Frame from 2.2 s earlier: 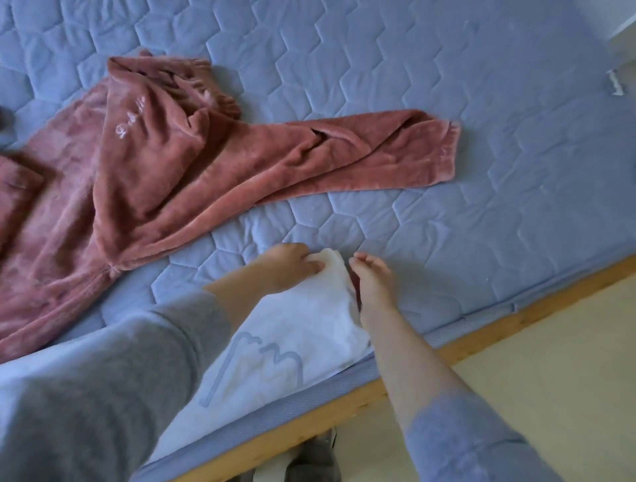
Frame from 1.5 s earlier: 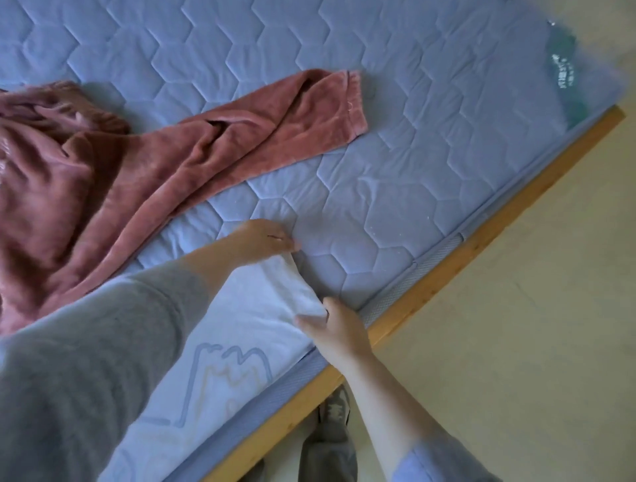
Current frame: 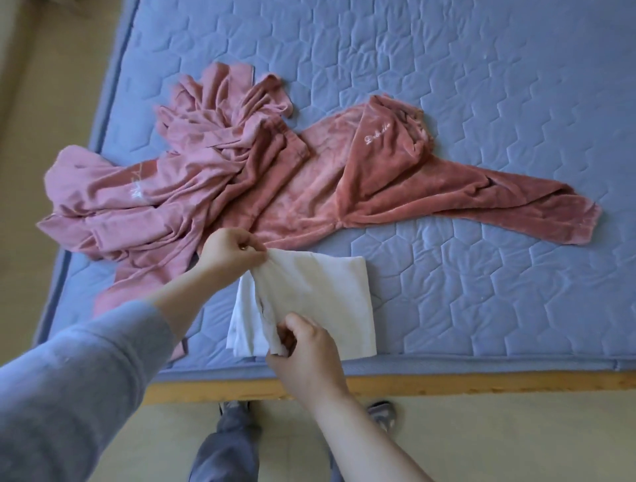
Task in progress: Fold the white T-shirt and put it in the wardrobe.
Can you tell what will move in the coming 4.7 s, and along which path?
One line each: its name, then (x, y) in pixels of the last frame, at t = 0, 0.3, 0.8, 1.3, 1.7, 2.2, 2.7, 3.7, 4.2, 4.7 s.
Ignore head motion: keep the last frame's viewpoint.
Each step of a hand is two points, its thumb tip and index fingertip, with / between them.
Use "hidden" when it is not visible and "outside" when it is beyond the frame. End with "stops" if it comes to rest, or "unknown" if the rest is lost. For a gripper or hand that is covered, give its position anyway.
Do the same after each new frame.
white T-shirt: (310, 300) (299, 300) (297, 302) (299, 306) (321, 265) hidden hidden hidden hidden hidden
left hand: (262, 257)/(263, 254) (254, 256)/(256, 252) (251, 268)/(239, 255) (254, 291)/(251, 306) (250, 239)/(253, 244) unknown
right hand: (273, 347)/(282, 345) (248, 335)/(252, 337) (239, 338)/(243, 335) (339, 305)/(354, 307) (396, 259)/(397, 267) unknown

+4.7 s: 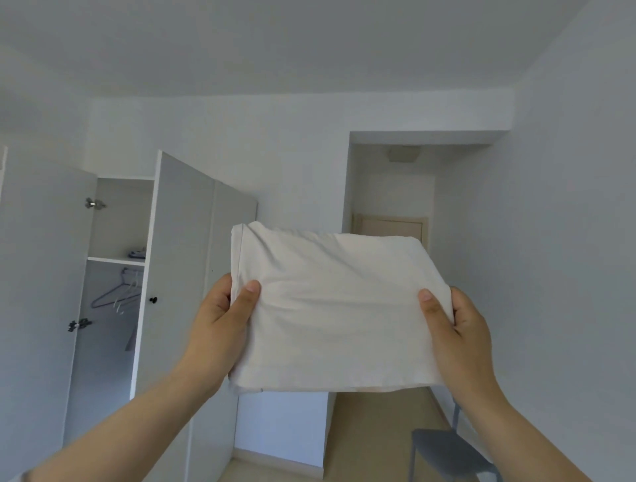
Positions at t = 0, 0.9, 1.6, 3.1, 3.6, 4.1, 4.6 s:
white T-shirt: (338, 310) (316, 285) (219, 280) outside (32, 257) (82, 254) (133, 254)
left hand: (251, 281)/(262, 278) (284, 272)/(284, 277) (190, 275)/(192, 279) outside outside (55, 247)/(57, 247) (115, 247)/(116, 247)
right hand: (426, 292)/(422, 303) (350, 273)/(347, 279) (248, 267)/(248, 274) (39, 249)/(41, 256) (66, 245)/(69, 251) (110, 244)/(110, 247) (155, 245)/(156, 249)

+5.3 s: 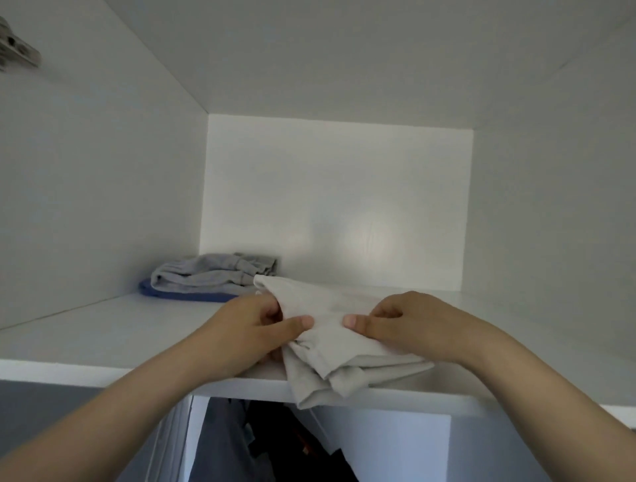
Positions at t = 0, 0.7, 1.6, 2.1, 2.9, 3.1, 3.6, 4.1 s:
white T-shirt: (338, 336) (338, 337) (333, 312) (324, 293) (318, 286) (320, 289) (320, 289) hidden
left hand: (311, 319)/(290, 338) (302, 344)/(315, 319) (300, 324)/(311, 307) (296, 302)/(304, 287) (294, 303)/(297, 286) (304, 299)/(306, 285) (412, 334)/(421, 325) unknown
right hand: (343, 317)/(367, 330) (297, 390)/(311, 336) (364, 338)/(351, 322) (354, 309)/(345, 306) (344, 296)/(341, 279) (355, 281)/(355, 263) (520, 378)/(502, 346) unknown

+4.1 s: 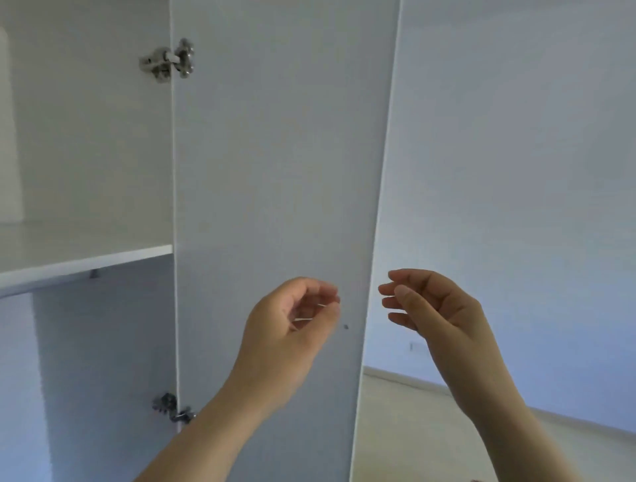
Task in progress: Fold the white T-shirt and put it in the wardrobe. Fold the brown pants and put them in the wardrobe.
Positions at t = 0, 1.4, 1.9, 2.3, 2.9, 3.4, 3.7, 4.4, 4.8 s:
left hand: (338, 305)/(342, 295) (557, 303)/(561, 299) (528, 288)/(531, 285) (509, 279)/(511, 277) (555, 291)/(558, 290) (606, 302)/(610, 302) outside outside outside
right hand: (400, 290)/(389, 278) (594, 304)/(588, 298) (555, 292)/(552, 287) (532, 285)/(530, 282) (585, 300)/(585, 298) (634, 317)/(635, 315) outside outside outside

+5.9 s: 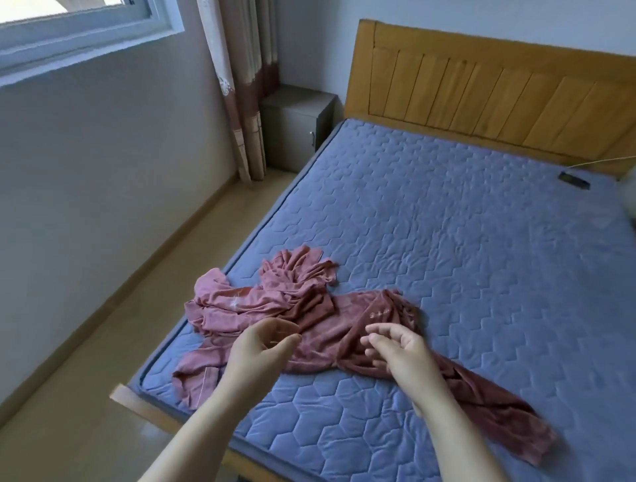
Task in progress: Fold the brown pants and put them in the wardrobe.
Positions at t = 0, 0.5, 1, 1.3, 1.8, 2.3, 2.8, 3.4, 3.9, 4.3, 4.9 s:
reddish-brown velvet pants: (356, 328) (356, 328) (356, 328) (356, 328) (356, 328) (358, 330) (348, 363) (348, 367) (352, 370) (351, 369) (352, 378)
left hand: (296, 340)/(302, 335) (300, 312)/(304, 313) (302, 351)/(306, 348) (310, 364)/(309, 357) (317, 373)/(315, 360) (311, 366)/(313, 363) (304, 410)/(304, 410) (350, 330)/(346, 320) (361, 325)/(355, 323) (330, 320)/(325, 319) (357, 339)/(359, 327)
right hand: (369, 338)/(363, 333) (344, 333)/(340, 326) (348, 365)/(346, 361) (350, 369)/(351, 358) (357, 377)/(360, 363) (359, 376)/(357, 376) (351, 420)/(348, 425) (383, 342)/(395, 336) (379, 344)/(383, 346) (426, 382)/(426, 380) (406, 371)/(406, 364)

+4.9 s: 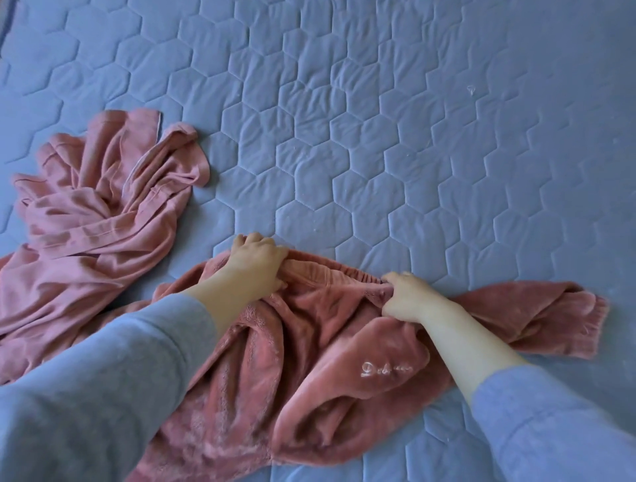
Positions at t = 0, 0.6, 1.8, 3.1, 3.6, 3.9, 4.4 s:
left hand: (286, 284)/(285, 255) (286, 294)/(256, 269) unknown
right hand: (389, 307)/(382, 286) (377, 312)/(404, 308) unknown

